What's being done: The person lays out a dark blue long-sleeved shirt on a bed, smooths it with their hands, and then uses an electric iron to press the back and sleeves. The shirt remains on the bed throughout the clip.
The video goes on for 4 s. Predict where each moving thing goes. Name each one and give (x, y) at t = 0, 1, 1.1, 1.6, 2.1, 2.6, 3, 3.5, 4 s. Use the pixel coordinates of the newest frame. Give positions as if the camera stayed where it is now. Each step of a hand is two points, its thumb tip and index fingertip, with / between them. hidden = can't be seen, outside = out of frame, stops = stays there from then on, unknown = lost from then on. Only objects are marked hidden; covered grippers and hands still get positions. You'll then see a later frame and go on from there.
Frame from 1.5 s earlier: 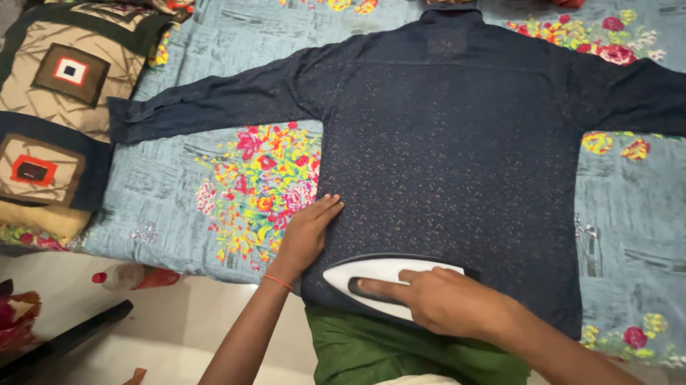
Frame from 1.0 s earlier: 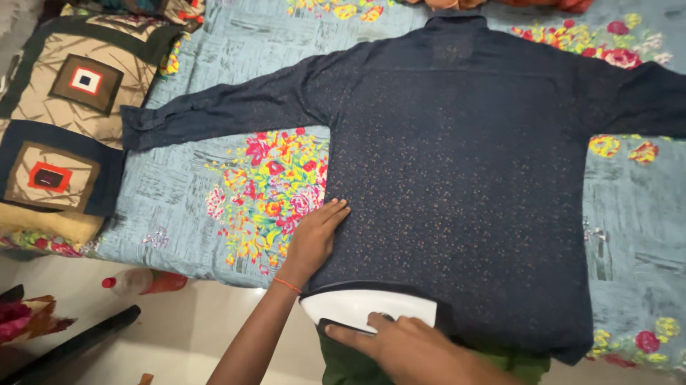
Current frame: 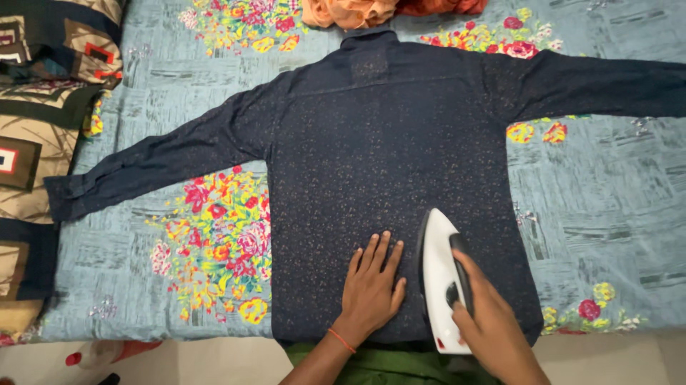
white and black electric iron: (448, 284) (478, 265) (442, 238) (413, 178) (464, 171) (485, 160) (423, 142) (426, 121) (455, 109)
left hand: (403, 282)/(399, 242) (405, 260)/(391, 216) (391, 224)/(378, 185) (387, 198)/(378, 163) (392, 197)/(379, 161) (393, 192)/(380, 158) (390, 141)/(384, 110) stops
right hand: (455, 305)/(458, 249) (479, 285)/(491, 229) (448, 254)/(458, 202) (416, 180)/(425, 133) (471, 172)/(485, 126) (486, 161)/(500, 112) (426, 135)/(416, 89) (429, 119)/(425, 72) (463, 104)/(463, 59)

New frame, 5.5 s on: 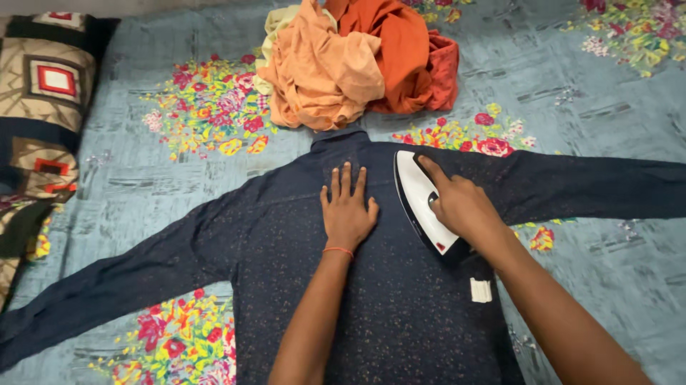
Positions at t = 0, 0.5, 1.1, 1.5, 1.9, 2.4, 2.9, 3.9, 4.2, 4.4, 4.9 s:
white and black electric iron: (429, 203) (363, 223) (358, 219) (328, 205) (332, 235) (324, 255) (305, 252) (297, 318) (291, 324) (311, 357) (291, 353)
left hand: (372, 199)/(362, 168) (307, 198)/(293, 171) (284, 208)/(273, 179) (278, 211)/(264, 185) (255, 229)/(239, 202) (255, 232)/(241, 204) (242, 245)/(238, 221) (229, 291)/(235, 266) (239, 305)/(222, 279) (260, 366)/(229, 339) outside/(244, 360)
right hand: (434, 201)/(424, 153) (368, 217)/(337, 183) (363, 216)/(334, 181) (335, 200)/(304, 166) (337, 231)/(306, 198) (334, 250)/(294, 223) (313, 252)/(274, 220) (305, 314)/(264, 285) (299, 320)/(260, 287) (322, 350)/(274, 317) (298, 350)/(254, 317)

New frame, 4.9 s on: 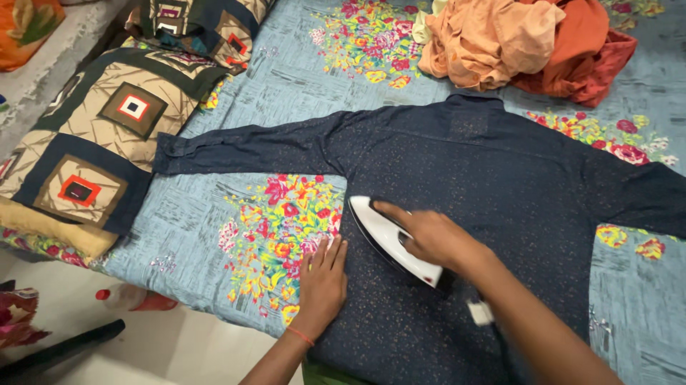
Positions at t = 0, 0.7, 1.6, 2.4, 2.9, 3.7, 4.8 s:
white and black electric iron: (398, 241) (406, 282) (367, 294) (372, 336) outside (450, 337) (493, 302)
left hand: (343, 272)/(344, 240) (342, 307)/(350, 291) (330, 319)/(337, 304) (299, 314)/(292, 310) (293, 261)/(300, 256) (397, 317)/(386, 278) (420, 275)/(421, 232)
right hand: (404, 240)/(378, 202) (420, 281)/(382, 239) (380, 290)/(346, 252) (390, 338)/(340, 301) outside (457, 354)/(467, 296) (497, 315)/(509, 263)

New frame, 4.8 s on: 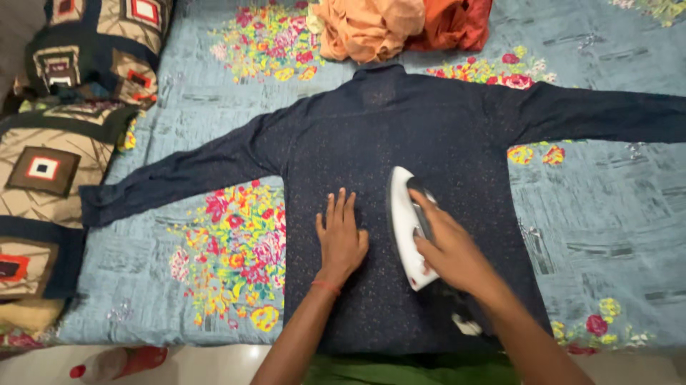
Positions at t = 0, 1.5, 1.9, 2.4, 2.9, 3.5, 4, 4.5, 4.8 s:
white and black electric iron: (414, 230) (511, 227) (462, 288) (524, 291) (404, 212) (326, 128) (325, 117) (331, 125) (312, 116)
left hand: (360, 233)/(350, 196) (377, 222)/(361, 188) (418, 274)/(413, 235) (359, 254)/(343, 221) (345, 207)/(336, 204) (306, 141)/(295, 120) (140, 185)/(107, 181) (125, 201)/(96, 185) (222, 149)/(207, 130)
right hand: (419, 240)/(418, 194) (515, 229)/(530, 184) (476, 302)/(473, 245) (524, 303)/(540, 255) (415, 215)/(398, 173) (332, 122)/(318, 94) (327, 115)/(316, 84) (335, 123)/(322, 93) (316, 112)/(301, 83)

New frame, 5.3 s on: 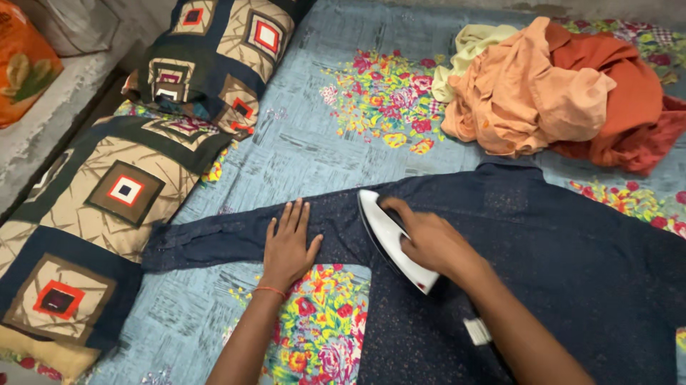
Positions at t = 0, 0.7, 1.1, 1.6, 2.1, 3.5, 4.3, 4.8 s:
white and black electric iron: (399, 242) (349, 219) (333, 242) (306, 230) (277, 226) (351, 236) (405, 228) (460, 234)
left hand: (320, 235)/(306, 202) (319, 231)/(308, 195) (282, 231)/(271, 203) (267, 223)/(258, 203) (240, 230)/(226, 213) (291, 230)/(275, 202) (344, 233)/(335, 200) (347, 231)/(333, 196)
right hand: (406, 238)/(388, 201) (353, 214)/(339, 176) (336, 238)/(318, 200) (308, 224)/(290, 186) (277, 222)/(255, 186) (358, 230)/(336, 195) (409, 219)/(395, 180) (464, 228)/(456, 183)

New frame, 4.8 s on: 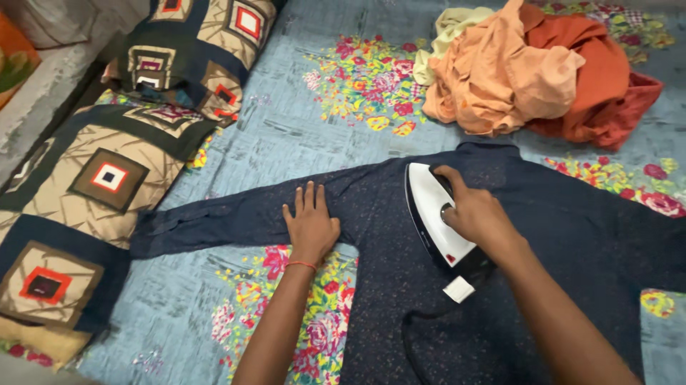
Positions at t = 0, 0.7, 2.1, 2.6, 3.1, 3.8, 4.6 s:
white and black electric iron: (442, 216) (427, 228) (409, 277) (431, 331) (439, 359) outside outside
left hand: (333, 218)/(319, 185) (384, 216)/(363, 183) (339, 239)/(326, 212) (348, 305)/(341, 276) (374, 381)/(369, 345) outside/(351, 373) outside
right hand: (445, 210)/(437, 167) (433, 224)/(419, 183) (414, 273)/(386, 232) (434, 327)/(400, 283) (446, 357)/(404, 309) (441, 384)/(397, 331) outside/(373, 341)

